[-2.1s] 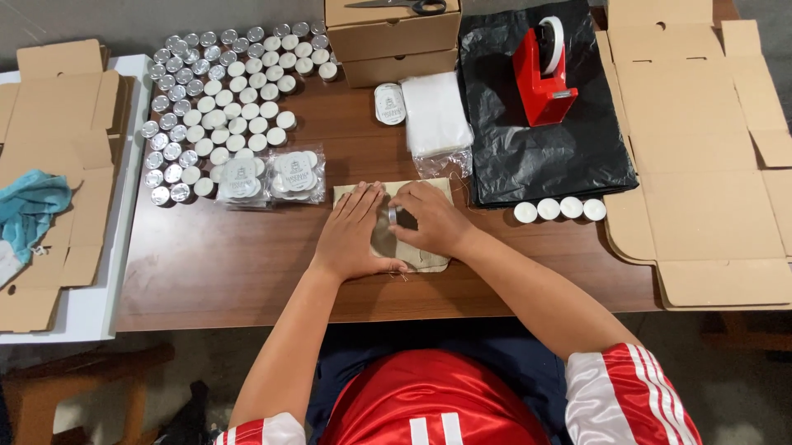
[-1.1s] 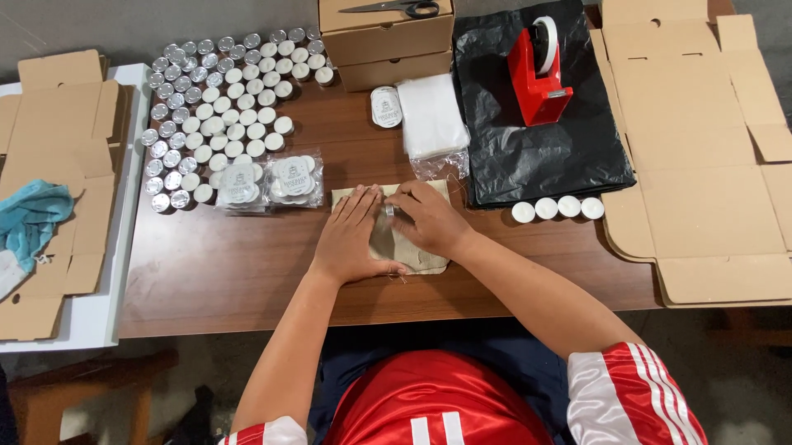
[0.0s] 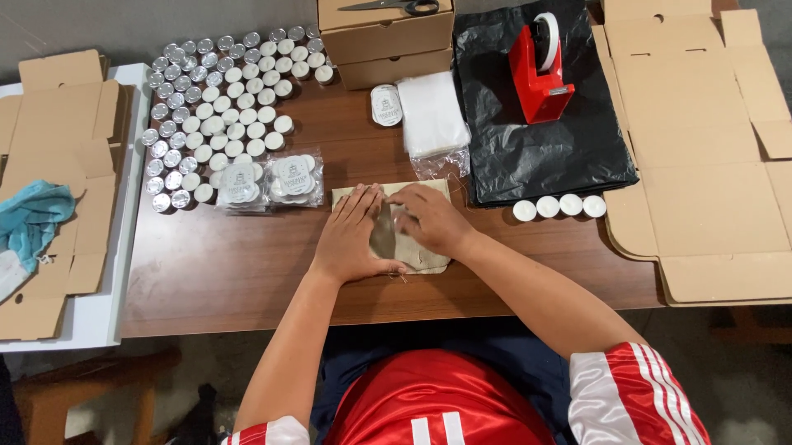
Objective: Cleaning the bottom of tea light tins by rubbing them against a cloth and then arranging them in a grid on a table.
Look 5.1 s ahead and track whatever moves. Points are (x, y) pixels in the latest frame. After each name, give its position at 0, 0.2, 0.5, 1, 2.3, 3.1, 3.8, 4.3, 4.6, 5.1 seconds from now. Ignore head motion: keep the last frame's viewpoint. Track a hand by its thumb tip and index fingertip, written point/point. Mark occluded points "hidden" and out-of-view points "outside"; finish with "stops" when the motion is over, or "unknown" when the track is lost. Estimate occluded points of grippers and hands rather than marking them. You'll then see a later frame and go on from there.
white tea light in a metal tin: (398, 216) (391, 220) (390, 243) (394, 211) (394, 215) (395, 237) (394, 238) (394, 225) (394, 240) (392, 229)
right hand: (393, 215)/(388, 204) (385, 234)/(387, 210) (389, 259)/(387, 234) (391, 227)/(393, 198) (387, 235)/(394, 204) (388, 251)/(396, 229) (388, 251)/(394, 231) (389, 238)/(387, 220) (380, 253)/(378, 234) (387, 242)/(381, 218)

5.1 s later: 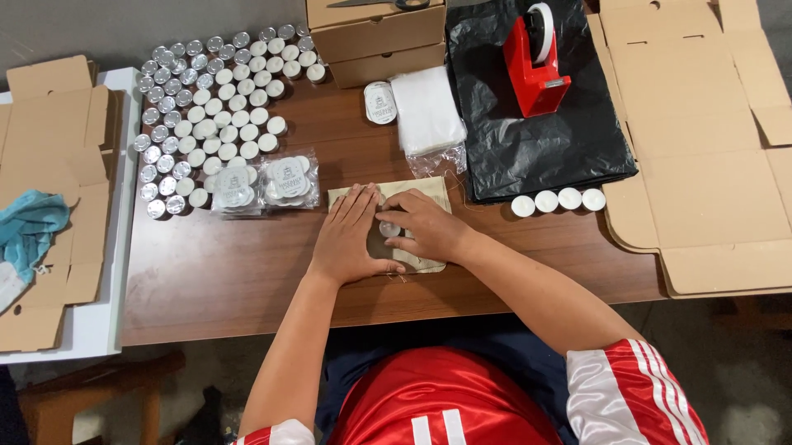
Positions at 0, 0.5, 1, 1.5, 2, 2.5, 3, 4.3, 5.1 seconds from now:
white tea light in a metal tin: (390, 229) (393, 225) (394, 227) (393, 228) (392, 228) (390, 226) (394, 228) (392, 228) (405, 201)
right hand: (385, 242)/(378, 218) (392, 237)/(385, 222) (389, 240)/(387, 223) (385, 240)/(388, 223) (385, 242)/(389, 220) (383, 237)/(390, 217) (389, 238)/(389, 218) (385, 239)/(384, 220) (398, 208)/(400, 191)

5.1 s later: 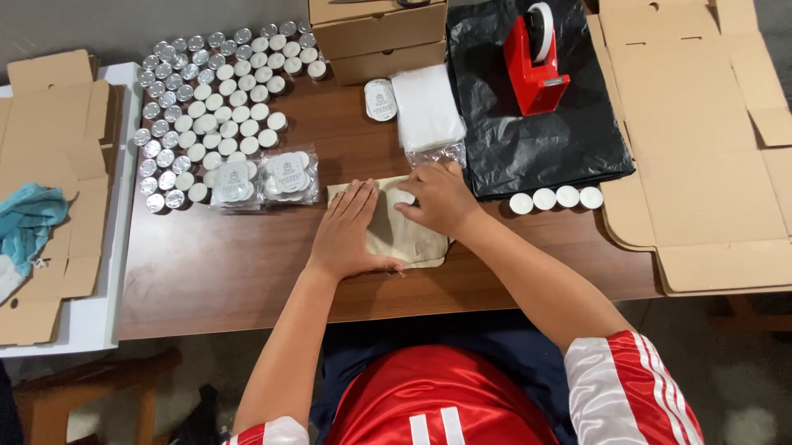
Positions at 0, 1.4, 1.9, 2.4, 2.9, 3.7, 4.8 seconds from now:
white tea light in a metal tin: (405, 198) (401, 205) (404, 196) (435, 213) (396, 219) (391, 214) (394, 205)
right hand: (398, 205)/(400, 188) (391, 217)/(395, 197) (399, 206)/(396, 187) (449, 218)/(428, 197) (390, 234)/(394, 207) (387, 227)/(386, 206) (393, 219)/(395, 196)

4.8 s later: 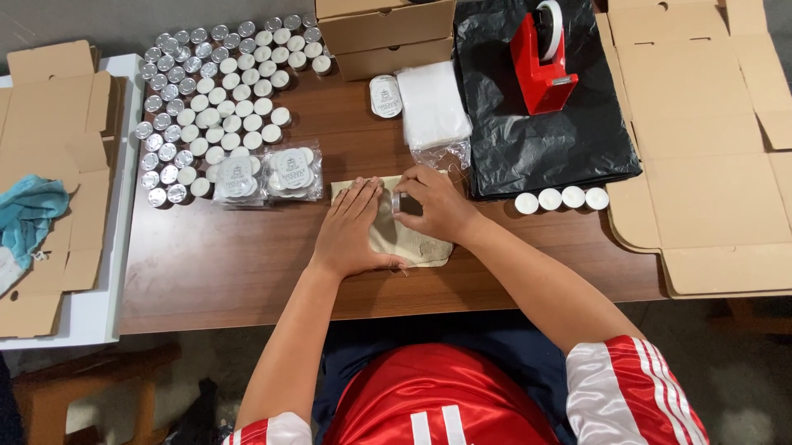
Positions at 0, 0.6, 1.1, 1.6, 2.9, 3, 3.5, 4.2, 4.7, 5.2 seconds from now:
white tea light in a metal tin: (397, 203) (397, 201) (398, 201) (399, 196) (400, 197) (396, 197) (403, 198) (394, 208) (441, 223) (505, 204)
right hand: (395, 217)/(398, 193) (395, 214)/(397, 193) (394, 208)/(396, 193) (394, 203)/(395, 190) (397, 199)/(396, 187) (392, 212)/(396, 185) (398, 199)/(396, 193) (393, 222)/(392, 199) (437, 242)/(432, 211) (502, 219)/(505, 212)

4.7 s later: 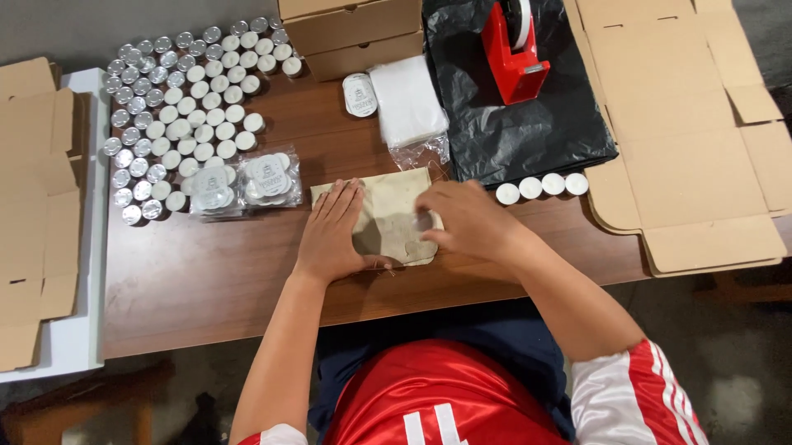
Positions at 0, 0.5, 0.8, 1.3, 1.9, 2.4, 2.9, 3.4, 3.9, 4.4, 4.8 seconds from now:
white tea light in a metal tin: (424, 220) (487, 196) stops
white tea light in a metal tin: (250, 84) (250, 84) (250, 84) (250, 84) (250, 84) (244, 91) (250, 87) (391, 223) (392, 235) (393, 221) (392, 214)
left hand: (394, 271)/(361, 191) (393, 271)/(362, 192) (393, 269)/(362, 191) (399, 268)/(371, 196) (389, 252)/(366, 201) (255, 104)/(260, 97) (257, 101)/(267, 94) (395, 233)/(401, 211) (381, 261)/(369, 215) (395, 261)/(363, 205) (400, 263)/(363, 203)
right hand: (422, 239)/(415, 208) (485, 211)/(488, 204) (452, 238)/(454, 218) (408, 284)/(415, 233) (401, 272)/(398, 228) (407, 268)/(402, 229) (409, 265)/(403, 229) (415, 257)/(417, 210) (391, 229)/(383, 219) (387, 229)/(384, 211) (387, 224)/(385, 204)

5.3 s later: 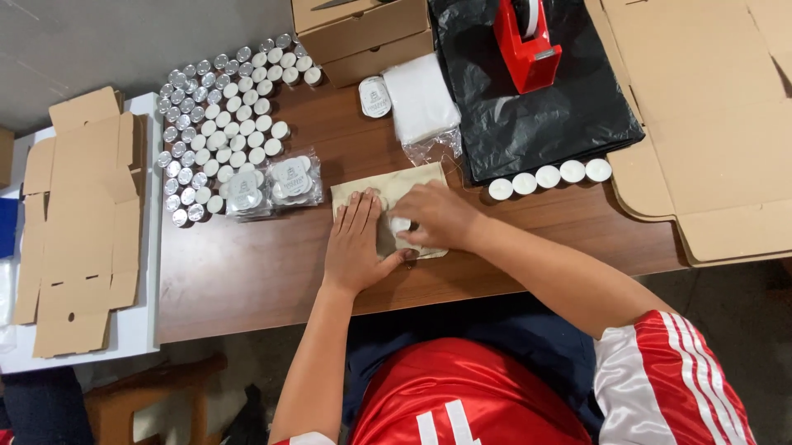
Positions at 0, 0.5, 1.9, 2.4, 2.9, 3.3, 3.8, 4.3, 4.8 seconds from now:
white tea light in a metal tin: (401, 224) (406, 195) (399, 221) (408, 191) (401, 205) (403, 205) (398, 229) (405, 203) (411, 191)
right hand: (398, 236)/(391, 218) (400, 204)/(398, 184) (394, 234)/(389, 214) (403, 202)/(400, 176) (400, 220)/(390, 197) (399, 219)/(390, 194) (393, 243)/(389, 224) (398, 211)/(401, 197) (401, 198)/(405, 182)

